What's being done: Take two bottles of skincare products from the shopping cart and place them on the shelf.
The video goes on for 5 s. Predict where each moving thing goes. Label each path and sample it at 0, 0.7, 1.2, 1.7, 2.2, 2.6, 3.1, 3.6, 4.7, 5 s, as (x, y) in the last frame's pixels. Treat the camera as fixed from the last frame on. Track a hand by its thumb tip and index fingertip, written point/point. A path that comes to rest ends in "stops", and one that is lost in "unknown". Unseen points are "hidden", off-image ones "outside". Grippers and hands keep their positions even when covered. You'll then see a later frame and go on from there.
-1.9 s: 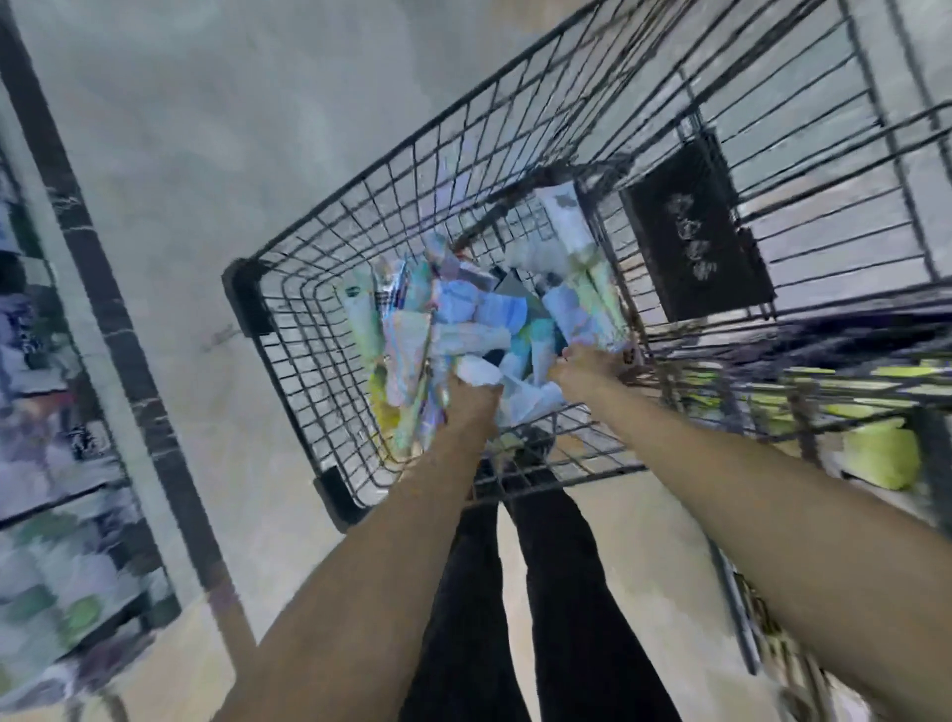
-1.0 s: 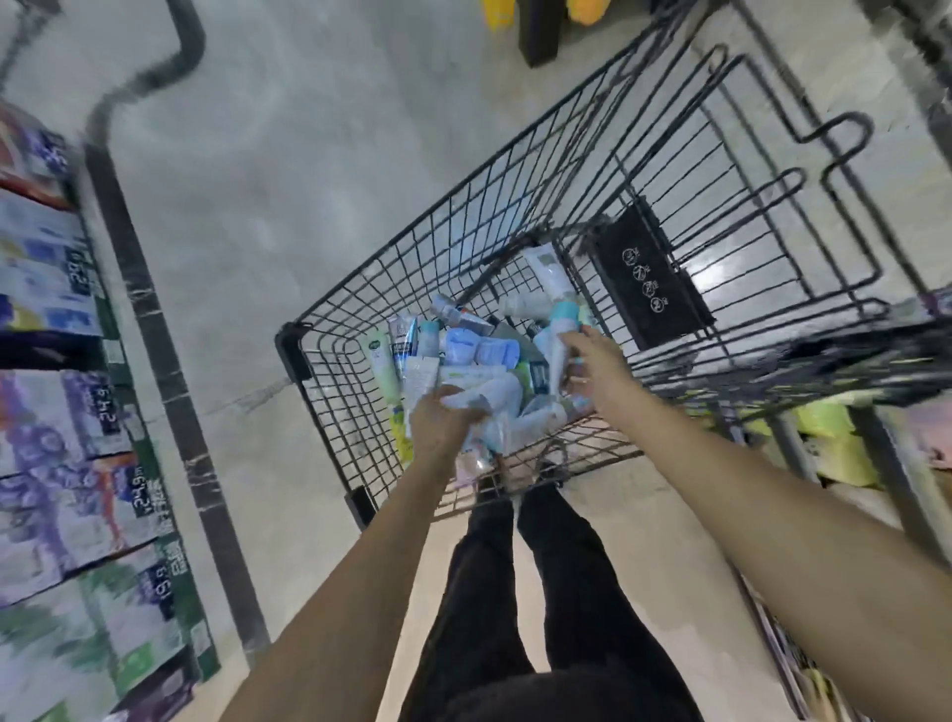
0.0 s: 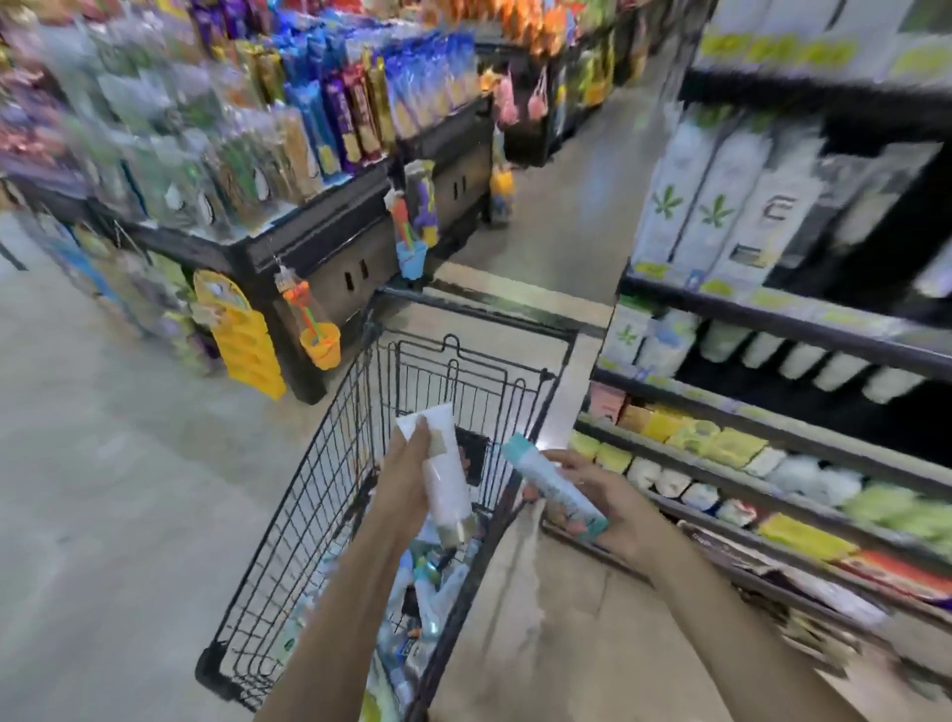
white tube with gold cap: (442, 473) (788, 485) outside outside (928, 225) (907, 227) (891, 218) (896, 215) (908, 219) (908, 219)
teal tube with teal cap: (553, 485) (945, 570) outside outside outside outside outside outside outside outside
left hand: (426, 424)/(432, 426) (820, 471)/(781, 431) outside/(936, 372) outside outside/(929, 184) (919, 219)/(908, 195) (908, 242)/(869, 225) (901, 251)/(858, 242) (948, 356)/(932, 333) (950, 356)/(932, 330)
right hand: (551, 475)/(537, 463) outside/(936, 546) outside outside outside outside outside outside outside outside

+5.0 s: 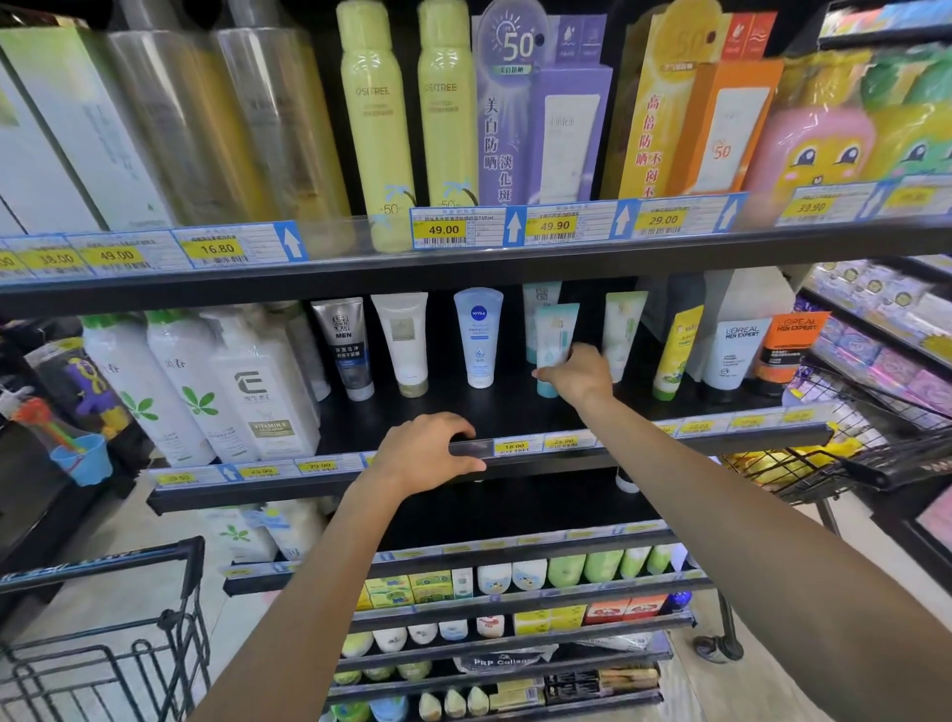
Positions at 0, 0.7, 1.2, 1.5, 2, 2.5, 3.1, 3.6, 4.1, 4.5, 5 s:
left hand: (484, 459)/(474, 431) (485, 458)/(474, 431) (435, 483)/(406, 434) (276, 708)/(239, 659) outside outside outside outside outside outside outside/(132, 711)
right hand: (531, 373)/(554, 360) (539, 378)/(564, 367) (505, 451)/(513, 409) (353, 637)/(360, 559) outside outside outside outside outside outside outside/(280, 704)

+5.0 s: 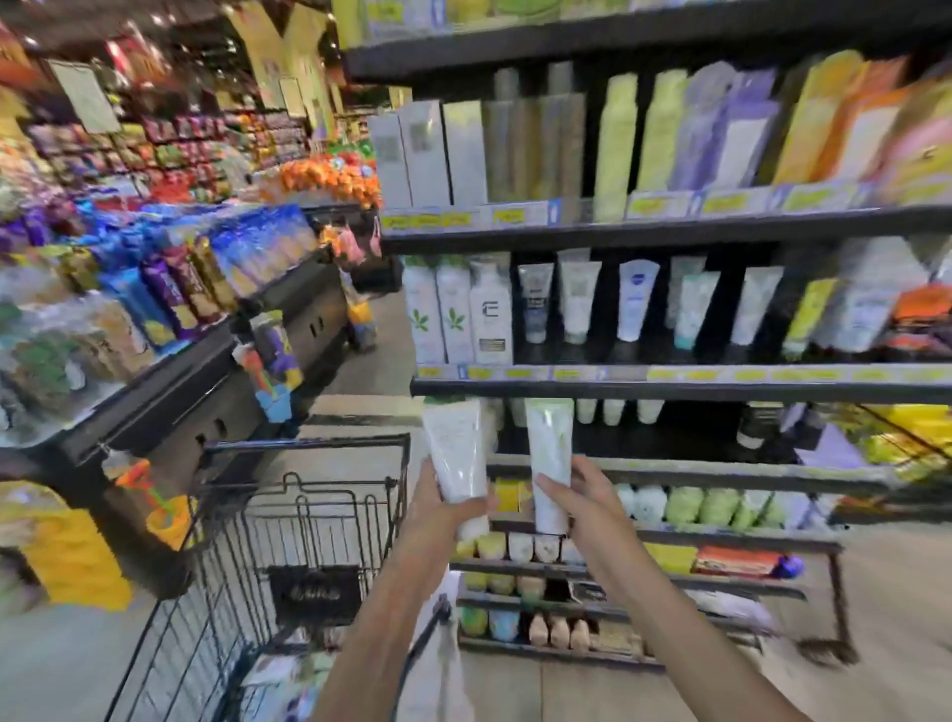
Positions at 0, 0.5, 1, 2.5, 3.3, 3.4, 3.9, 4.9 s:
glossy white tube: (460, 462) (612, 407) (622, 374) (693, 458) (666, 414) (663, 412) (657, 409) (670, 420)
white and pale green tube: (549, 462) (729, 438) (742, 393) (830, 479) (815, 480) (816, 481) (810, 488) (869, 355)
left hand: (504, 511)/(465, 452) (656, 445)/(607, 398) (655, 409)/(614, 375) (720, 485)/(685, 455) (683, 438)/(653, 416) (681, 438)/(651, 414) (677, 435)/(642, 412) (727, 381)/(697, 354)
right hand: (538, 479)/(543, 461) (707, 450)/(704, 435) (723, 407)/(723, 395) (805, 491)/(801, 472) (792, 489)/(793, 472) (792, 490)/(792, 473) (786, 495)/(788, 480) (829, 375)/(823, 368)

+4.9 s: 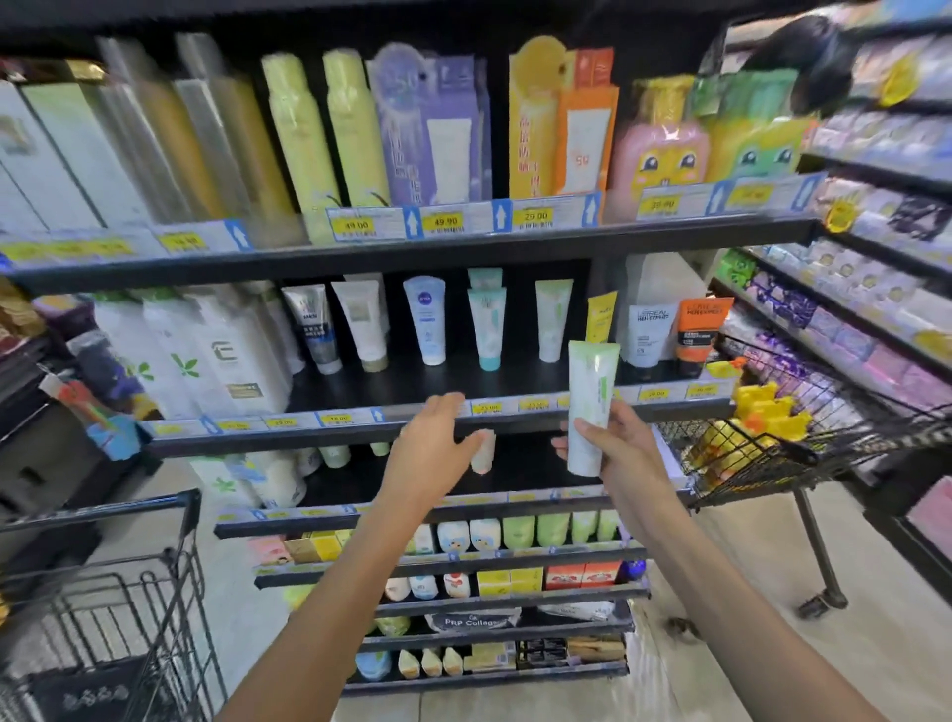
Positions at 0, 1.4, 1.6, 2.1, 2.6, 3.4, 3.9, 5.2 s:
white and pale green tube: (589, 406) (558, 349) (557, 346) (556, 333) stops
left hand: (484, 427)/(461, 393) (477, 418)/(463, 404) (477, 417)/(465, 401) (477, 416)/(466, 400) (477, 419)/(465, 402) (233, 627)/(200, 593) outside outside
right hand: (572, 420)/(581, 405) (538, 371)/(564, 362) (537, 371)/(562, 360) (541, 359)/(561, 354) (539, 365)/(562, 363) (304, 562)/(313, 495) outside outside

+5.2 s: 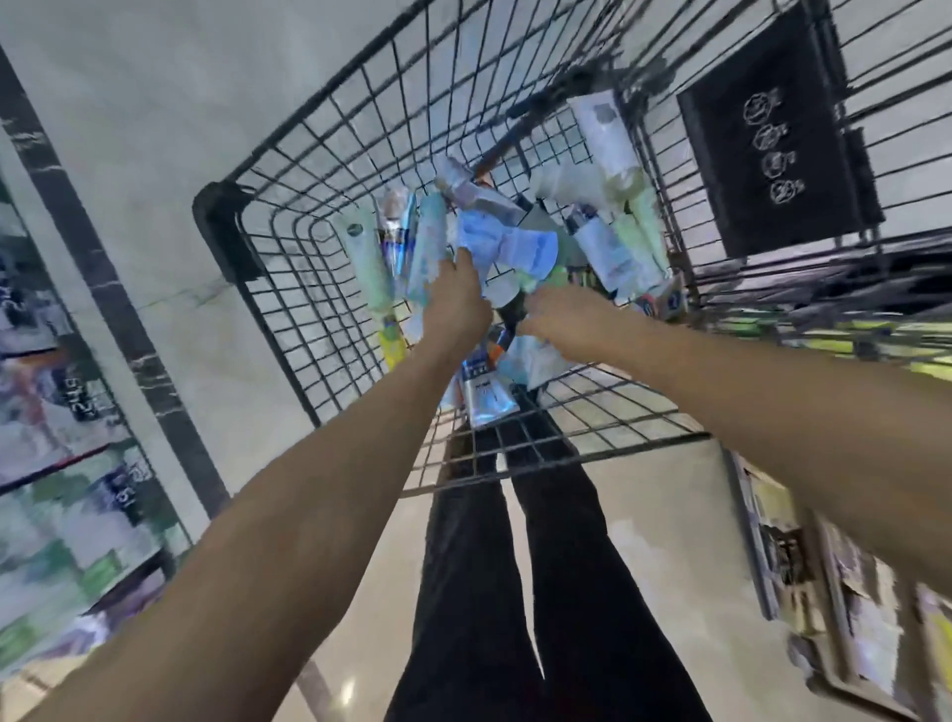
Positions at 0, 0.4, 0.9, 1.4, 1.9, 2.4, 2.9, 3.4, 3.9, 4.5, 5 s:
blue Nivea tube: (478, 241) (474, 240) (498, 192) outside hidden hidden hidden hidden hidden hidden hidden
teal tube with teal cap: (521, 359) (521, 359) (652, 226) hidden hidden hidden hidden hidden hidden hidden hidden
left hand: (474, 305)/(461, 262) (467, 302)/(453, 241) (505, 242)/(507, 196) unknown
right hand: (563, 333)/(528, 327) (568, 323)/(533, 312) (612, 269)/(667, 222) unknown

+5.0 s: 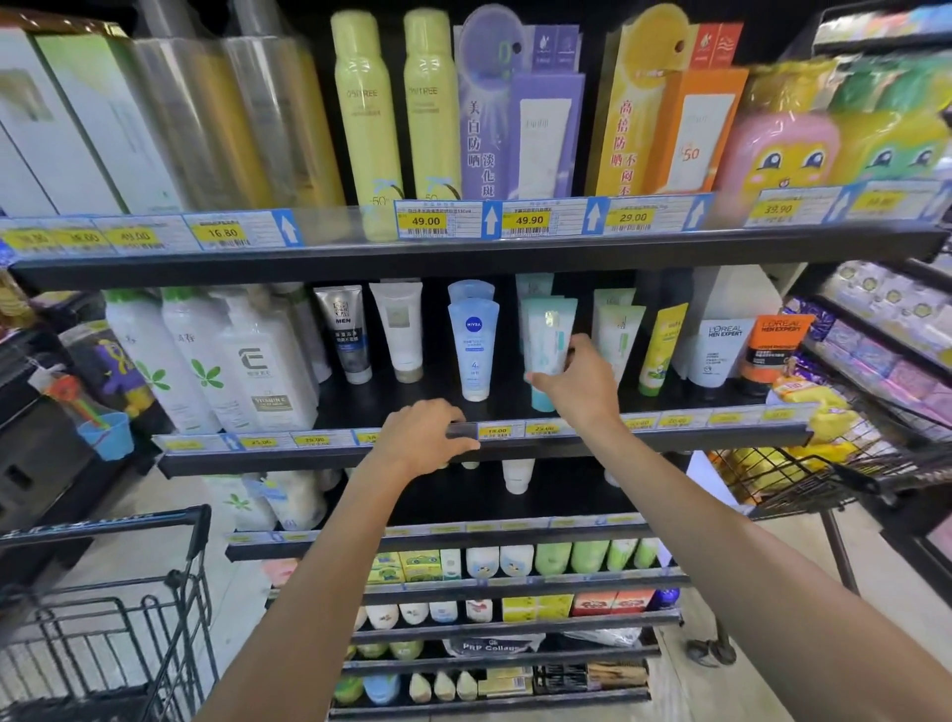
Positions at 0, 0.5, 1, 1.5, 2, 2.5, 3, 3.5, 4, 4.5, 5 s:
left hand: (480, 441)/(464, 427) (476, 441)/(463, 425) (476, 439)/(463, 424) (477, 441)/(463, 426) (426, 488)/(403, 453) outside outside outside outside outside outside
right hand: (526, 375)/(557, 352) (529, 403)/(564, 386) (522, 384)/(553, 374) (526, 383)/(557, 377) (503, 461)/(512, 422) outside/(183, 713) outside outside outside outside outside

